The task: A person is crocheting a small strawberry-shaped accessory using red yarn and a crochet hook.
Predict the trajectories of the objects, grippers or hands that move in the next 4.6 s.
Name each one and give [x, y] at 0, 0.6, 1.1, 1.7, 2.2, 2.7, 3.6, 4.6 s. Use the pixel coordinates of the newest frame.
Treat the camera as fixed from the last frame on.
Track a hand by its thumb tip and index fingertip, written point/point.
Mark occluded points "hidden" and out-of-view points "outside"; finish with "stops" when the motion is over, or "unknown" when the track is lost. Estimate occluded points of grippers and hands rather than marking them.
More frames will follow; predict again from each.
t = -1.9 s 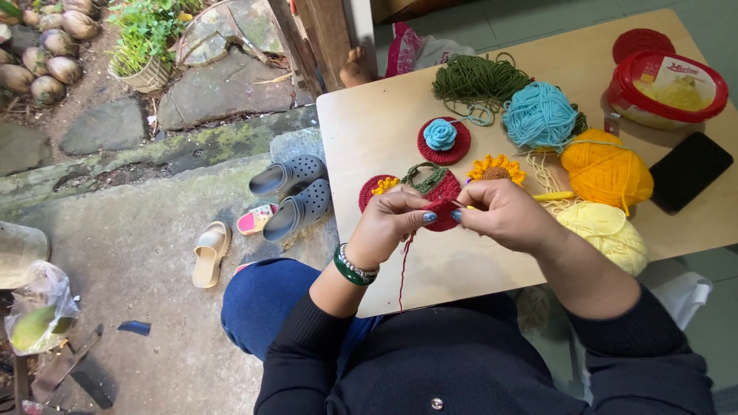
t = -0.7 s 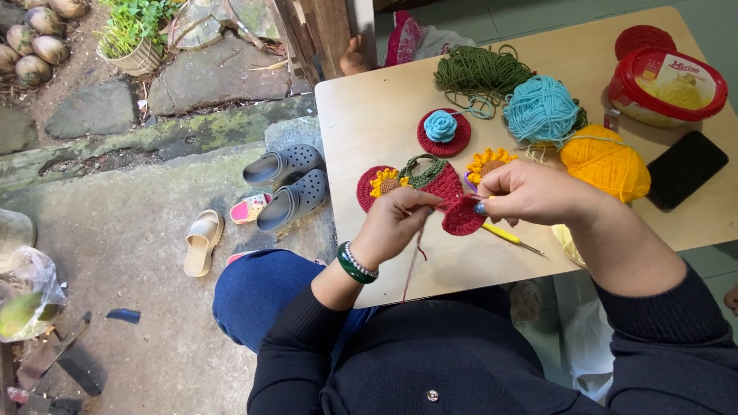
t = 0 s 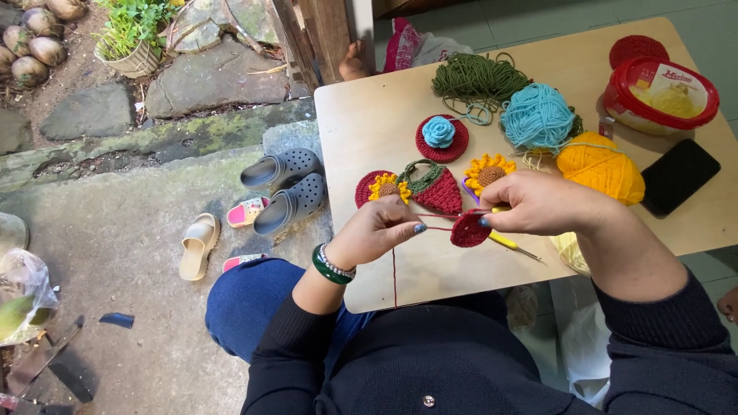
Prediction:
red crochet piece with trailing yarn: [469, 229] [457, 228] [461, 198] [447, 217] [445, 212] [478, 213] [465, 203] [409, 212]
yellow crochet hook: [496, 210] [485, 210] [494, 179] [475, 197] [472, 193] [513, 192] [498, 188] [434, 204]
left hand: [421, 227]/[423, 225] [448, 256]/[449, 178] [416, 149]/[452, 149] [404, 173]/[434, 167] [409, 151]/[427, 170] [429, 167]/[472, 150] [466, 234]/[475, 169] [423, 212]/[420, 172]
right hand: [495, 219]/[492, 230] [478, 220]/[484, 227] [487, 187]/[510, 198] [468, 207]/[471, 214] [465, 204]/[467, 212] [502, 204]/[522, 211] [486, 196]/[494, 201] [431, 211]/[430, 198]

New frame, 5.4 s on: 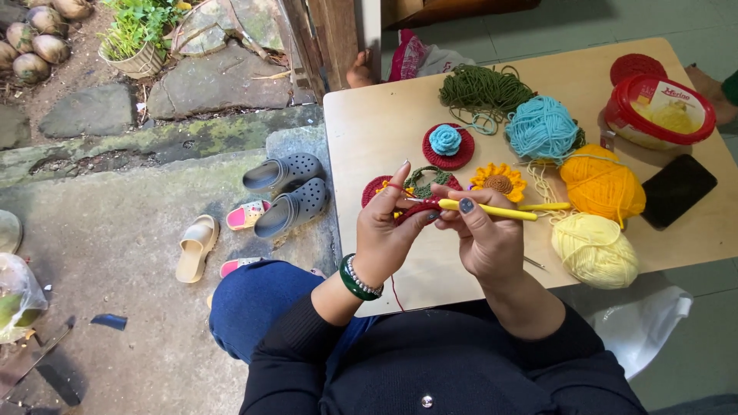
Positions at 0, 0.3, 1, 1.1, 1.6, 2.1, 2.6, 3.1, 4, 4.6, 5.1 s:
red crochet piece with trailing yarn: [417, 211] [426, 208] [422, 208] [422, 208] [422, 208] [425, 203] [433, 228] [431, 225] [426, 215] [428, 211] [422, 230]
yellow crochet hook: [475, 209] [477, 198] [472, 201] [474, 202] [468, 204] [470, 203] [508, 213] [495, 210] [473, 210] [471, 211] [487, 220]
left hand: [434, 214]/[406, 166] [434, 215]/[413, 165] [435, 217]/[424, 171] [435, 217]/[425, 172] [425, 209]/[405, 159] [432, 207]/[410, 161] [430, 233]/[426, 175] [433, 226]/[428, 172] [434, 220]/[413, 167] [434, 216]/[410, 167] [429, 235]/[430, 186]
right hand: [463, 200]/[449, 192] [469, 189]/[458, 181] [465, 192]/[451, 185] [464, 192]/[451, 187] [462, 193]/[448, 184] [475, 194]/[458, 187] [496, 216]/[477, 208] [488, 204]/[470, 207] [469, 201]/[454, 200] [466, 200]/[455, 194] [481, 217]/[466, 210]

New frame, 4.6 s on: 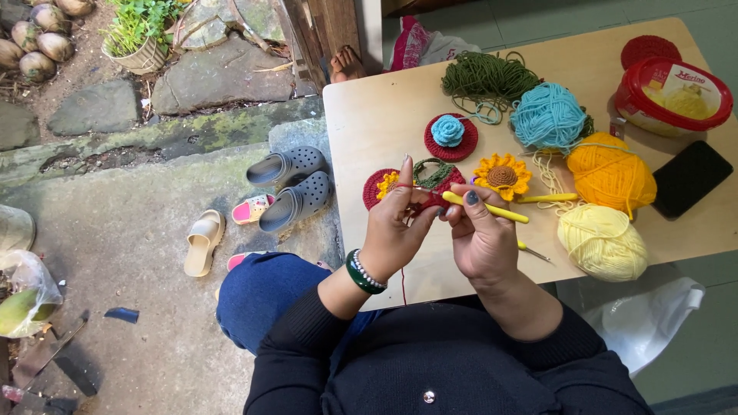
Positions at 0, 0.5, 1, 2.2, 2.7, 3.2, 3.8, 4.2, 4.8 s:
red crochet piece with trailing yarn: [429, 204] [424, 224] [416, 230] [433, 213] [430, 216] [432, 216] [431, 219] [429, 227] [430, 230]
yellow crochet hook: [474, 204] [490, 213] [515, 229] [488, 201] [481, 204] [482, 198] [481, 201] [478, 203] [475, 206]
left hand: [436, 210]/[410, 160] [431, 229]/[432, 179] [416, 237]/[443, 195] [438, 220]/[426, 168] [441, 231]/[431, 168] [429, 222]/[420, 164] [426, 219]/[417, 163] [422, 218]/[411, 159] [428, 228]/[420, 164]
right hand: [468, 193]/[457, 186] [483, 210]/[468, 203] [502, 235]/[487, 229] [487, 197]/[473, 186] [470, 200]/[456, 191] [475, 192]/[459, 186] [472, 197]/[456, 189] [464, 199]/[451, 191] [461, 204]/[448, 196]

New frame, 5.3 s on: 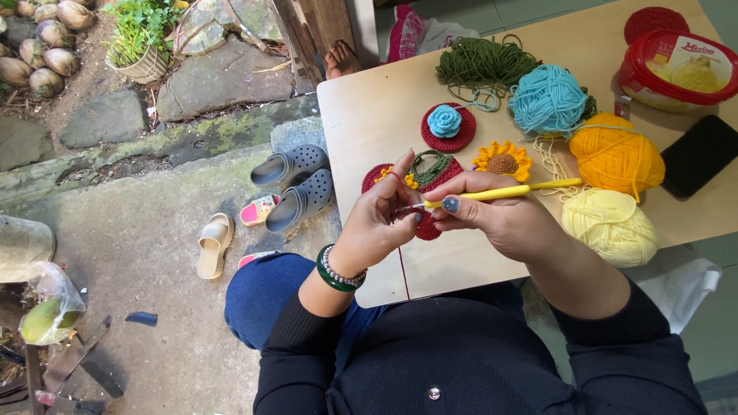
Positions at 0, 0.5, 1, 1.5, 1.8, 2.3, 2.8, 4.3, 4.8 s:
red crochet piece with trailing yarn: [426, 224] [418, 208] [420, 207] [417, 210] [419, 213] [418, 216] [415, 216] [409, 188] [396, 183]
yellow crochet hook: [465, 198] [465, 181] [474, 178] [463, 187] [467, 186] [462, 188] [456, 192] [366, 157] [348, 174]
left hand: [418, 220]/[410, 156] [411, 214]/[392, 147] [411, 214]/[396, 147] [410, 211]/[396, 147] [408, 210]/[395, 147] [410, 211]/[394, 146] [415, 216]/[400, 147] [386, 181]/[402, 164] [382, 173]/[391, 171]
right hand: [445, 199]/[431, 196] [445, 180]/[429, 173] [458, 179]/[442, 172] [448, 187]/[433, 181] [452, 186]/[436, 180] [442, 189]/[428, 182] [433, 191]/[418, 184] [402, 190]/[404, 177] [408, 189]/[406, 183]

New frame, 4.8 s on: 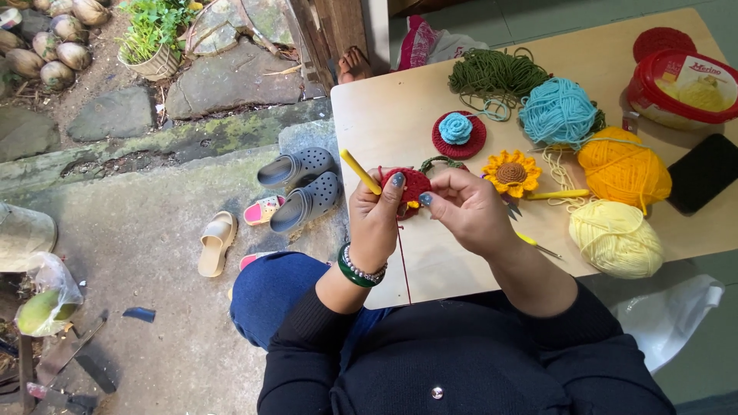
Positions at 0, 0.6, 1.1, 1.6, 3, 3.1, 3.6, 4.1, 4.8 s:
red crochet piece with trailing yarn: [409, 187] [417, 196] [420, 199] [413, 196] [422, 201] [423, 203] [429, 203] [412, 198] [418, 198]
yellow crochet hook: [363, 176] [390, 176] [377, 164] [370, 173] [394, 181] [392, 179] [406, 191] [380, 192] [386, 185]
left hand: [397, 176]/[405, 175] [419, 190]/[422, 183] [410, 195]/[412, 183] [410, 189]/[410, 181] [409, 196]/[416, 190] [411, 196]/[416, 187] [418, 200]/[422, 195] [406, 195]/[411, 186] [402, 193]/[414, 186]
right hand: [421, 194]/[419, 188] [432, 186]/[425, 176] [443, 192]/[435, 186] [431, 194]/[425, 183] [437, 193]/[429, 183] [440, 194]/[432, 186] [445, 191]/[436, 185] [426, 195]/[420, 185] [436, 190]/[427, 182]

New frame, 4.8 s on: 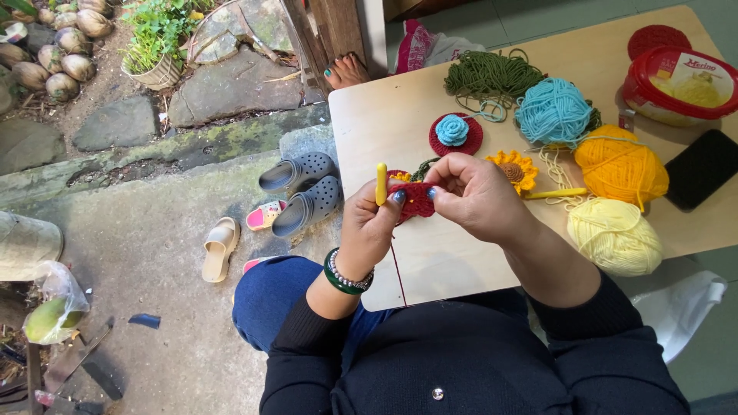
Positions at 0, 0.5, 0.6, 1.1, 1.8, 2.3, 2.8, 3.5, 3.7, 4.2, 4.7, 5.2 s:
red crochet piece with trailing yarn: [414, 199] [420, 203] [420, 203] [425, 201] [416, 201] [417, 202] [414, 202] [415, 203] [414, 205] [413, 207] [423, 210] [426, 212]
yellow crochet hook: [382, 187] [397, 191] [398, 191] [406, 185] [372, 181] [370, 173] [365, 184] [359, 180] [360, 183] [376, 192] [387, 203] [392, 198]
left hand: [398, 194]/[410, 187] [400, 198]/[407, 197] [399, 200]/[409, 197] [407, 199]/[416, 200] [408, 192]/[411, 185] [407, 194]/[412, 193] [403, 197]/[414, 190] [396, 207]/[409, 189] [399, 211]/[415, 185] [417, 212]/[415, 203] [429, 222]/[422, 219] [434, 219]/[430, 210]
right hand: [432, 191]/[424, 183] [435, 195]/[425, 186] [435, 195]/[426, 186] [440, 194]/[427, 184] [436, 198]/[426, 173] [439, 198]/[431, 173] [428, 205]/[427, 173] [425, 209]/[431, 183] [426, 212]/[433, 182] [428, 199]/[419, 192] [435, 190]/[432, 197] [440, 198]/[436, 201]

